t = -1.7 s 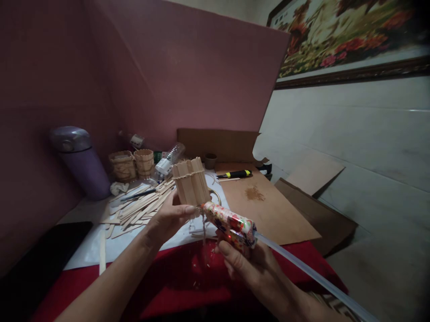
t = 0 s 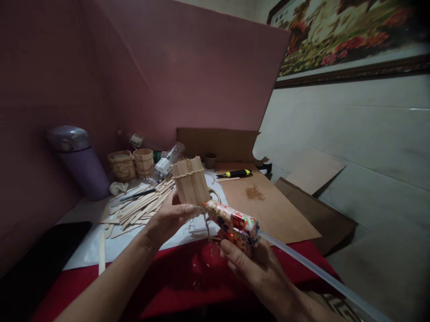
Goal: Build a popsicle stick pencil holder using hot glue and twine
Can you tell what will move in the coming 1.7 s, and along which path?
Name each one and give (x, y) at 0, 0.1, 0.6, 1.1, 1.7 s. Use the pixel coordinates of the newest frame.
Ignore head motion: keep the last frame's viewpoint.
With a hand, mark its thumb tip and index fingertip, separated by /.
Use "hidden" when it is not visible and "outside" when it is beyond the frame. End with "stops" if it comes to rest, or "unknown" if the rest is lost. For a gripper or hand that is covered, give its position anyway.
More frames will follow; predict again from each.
right hand: (223, 245)/(214, 240) (221, 245)/(213, 235) (220, 244)/(212, 241) (223, 240)/(214, 223) (223, 240)/(212, 224)

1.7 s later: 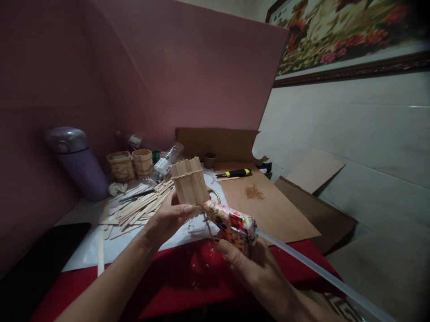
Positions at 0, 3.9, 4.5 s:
floral hot glue gun: (232, 224) (239, 218) (239, 218)
braided twine: (208, 225) (193, 243) (191, 243)
left hand: (193, 208)/(198, 182) (175, 203)/(195, 177) (175, 203)/(194, 175)
right hand: (221, 240)/(211, 224) (225, 234)/(223, 253) (224, 235)/(227, 258)

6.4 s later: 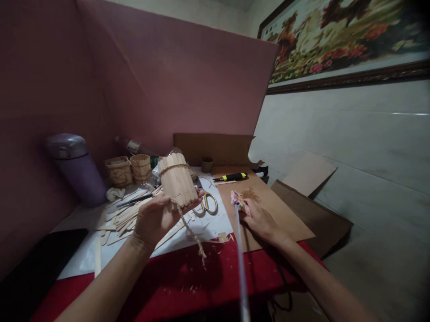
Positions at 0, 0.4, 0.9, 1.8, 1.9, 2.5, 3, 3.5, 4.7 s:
popsicle stick pencil holder: (178, 181) (187, 185) (192, 189) (194, 193) (194, 192) (193, 193) (194, 195) stops
braided twine: (189, 230) (205, 230) (207, 213) (208, 210) (208, 210) (207, 211) (209, 215) stops
left hand: (169, 197)/(188, 177) (187, 199)/(191, 179) (194, 205)/(197, 186) (192, 208)/(200, 189) (191, 209)/(201, 190) (188, 211)/(200, 193) (190, 213)/(203, 195) (190, 212)/(202, 196) (186, 215)/(202, 196)
right hand: (238, 212)/(240, 208) (222, 215)/(221, 216) (209, 212)/(211, 226) (213, 207)/(216, 220) (212, 208)/(215, 220) (211, 209)/(214, 221) (214, 214)/(218, 229) (215, 211)/(217, 226) (214, 211)/(219, 225)

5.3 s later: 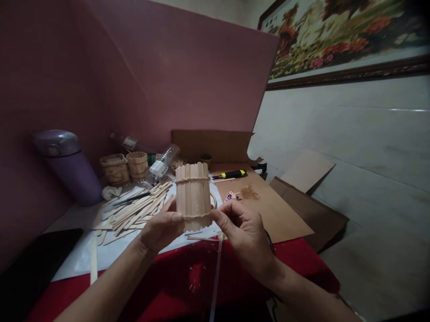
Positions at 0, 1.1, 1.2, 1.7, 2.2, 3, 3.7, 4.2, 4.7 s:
floral hot glue gun: (234, 199) (234, 199) (234, 199) (234, 199) (234, 199) (234, 199) (234, 199) (236, 206) (248, 194)
braided twine: (208, 215) (205, 209) (205, 210) (206, 213) (206, 213) (205, 213) (193, 225) (193, 229) (208, 221)
left hand: (184, 216)/(201, 198) (190, 211)/(200, 192) (194, 214)/(201, 193) (190, 213)/(200, 190) (191, 214)/(203, 192) (199, 214)/(207, 195) (180, 214)/(198, 189) (174, 217)/(201, 187) (183, 214)/(197, 191)
right hand: (212, 210)/(218, 225) (209, 207)/(211, 217) (208, 208)/(210, 217) (212, 211)/(214, 220) (212, 210)/(214, 220) (211, 210)/(213, 219) (203, 242)/(198, 240) (235, 213)/(240, 206) (247, 197)/(246, 202)

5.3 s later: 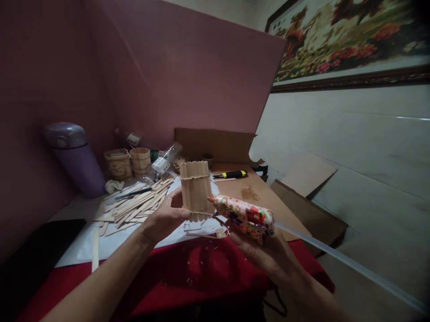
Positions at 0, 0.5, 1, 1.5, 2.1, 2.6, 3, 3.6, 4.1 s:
floral hot glue gun: (245, 216) (244, 223) (255, 211) (240, 222) (243, 228) stops
right hand: (230, 233)/(223, 218) (218, 238)/(212, 231) (224, 217)/(224, 217) (214, 228)/(211, 232) (229, 244)/(223, 217) (225, 242)/(218, 216) (225, 242)/(217, 216) (226, 239)/(215, 214) (225, 239)/(215, 213)

